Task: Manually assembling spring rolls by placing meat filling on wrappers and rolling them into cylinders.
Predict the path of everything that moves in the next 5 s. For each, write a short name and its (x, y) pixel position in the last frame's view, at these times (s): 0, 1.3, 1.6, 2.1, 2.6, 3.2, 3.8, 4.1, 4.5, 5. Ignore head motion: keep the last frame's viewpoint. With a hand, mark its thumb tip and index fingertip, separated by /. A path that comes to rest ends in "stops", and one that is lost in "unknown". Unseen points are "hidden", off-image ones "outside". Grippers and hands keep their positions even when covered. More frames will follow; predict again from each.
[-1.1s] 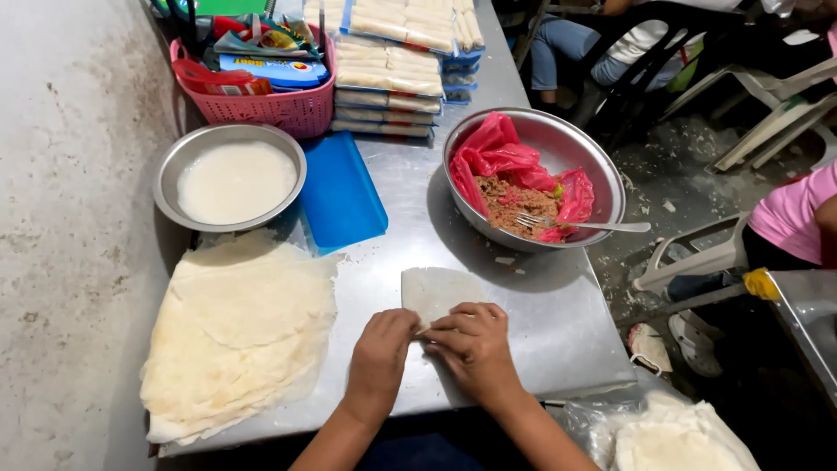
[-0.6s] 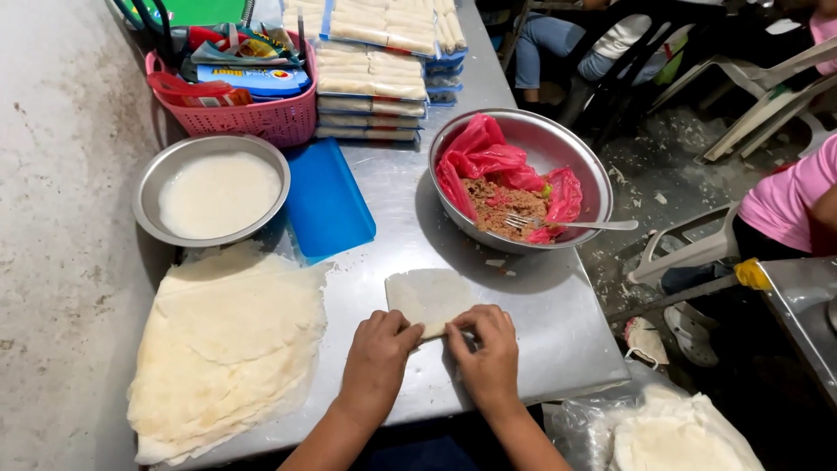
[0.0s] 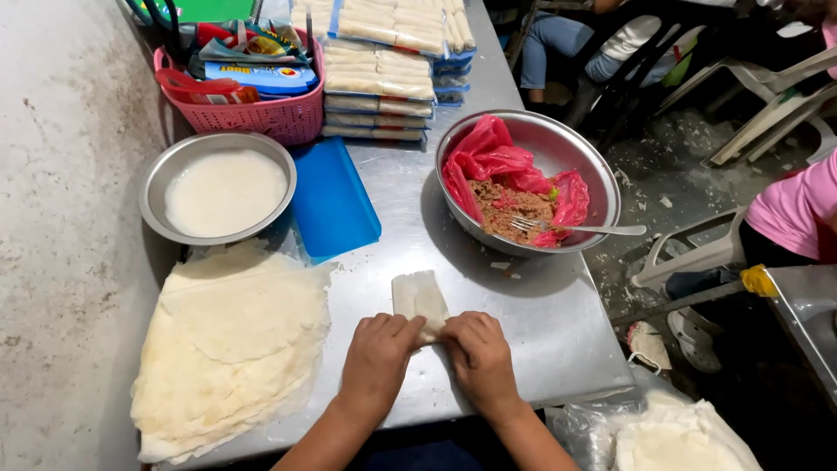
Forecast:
spring roll (wrapper with meat filling): (424, 315) (424, 305) (422, 314) (411, 316) (399, 319) (416, 324) (423, 312) (424, 299) (420, 289) (364, 214)
left hand: (423, 337)/(420, 326) (407, 317)/(412, 295) (412, 325)/(417, 304) (393, 332)/(411, 324) (399, 331)/(411, 318) (402, 335)/(411, 328) (405, 325)/(411, 312) (410, 317)/(417, 299) (396, 302)/(407, 287) (297, 349)/(280, 332)
right hand: (448, 334)/(443, 336) (432, 314)/(433, 300) (426, 319)/(429, 307) (234, 198)/(235, 186) (338, 203)/(303, 217) (422, 293)/(399, 289) (452, 302)/(432, 294) (431, 302)/(429, 298) (422, 295)/(420, 281) (377, 253)/(381, 198)

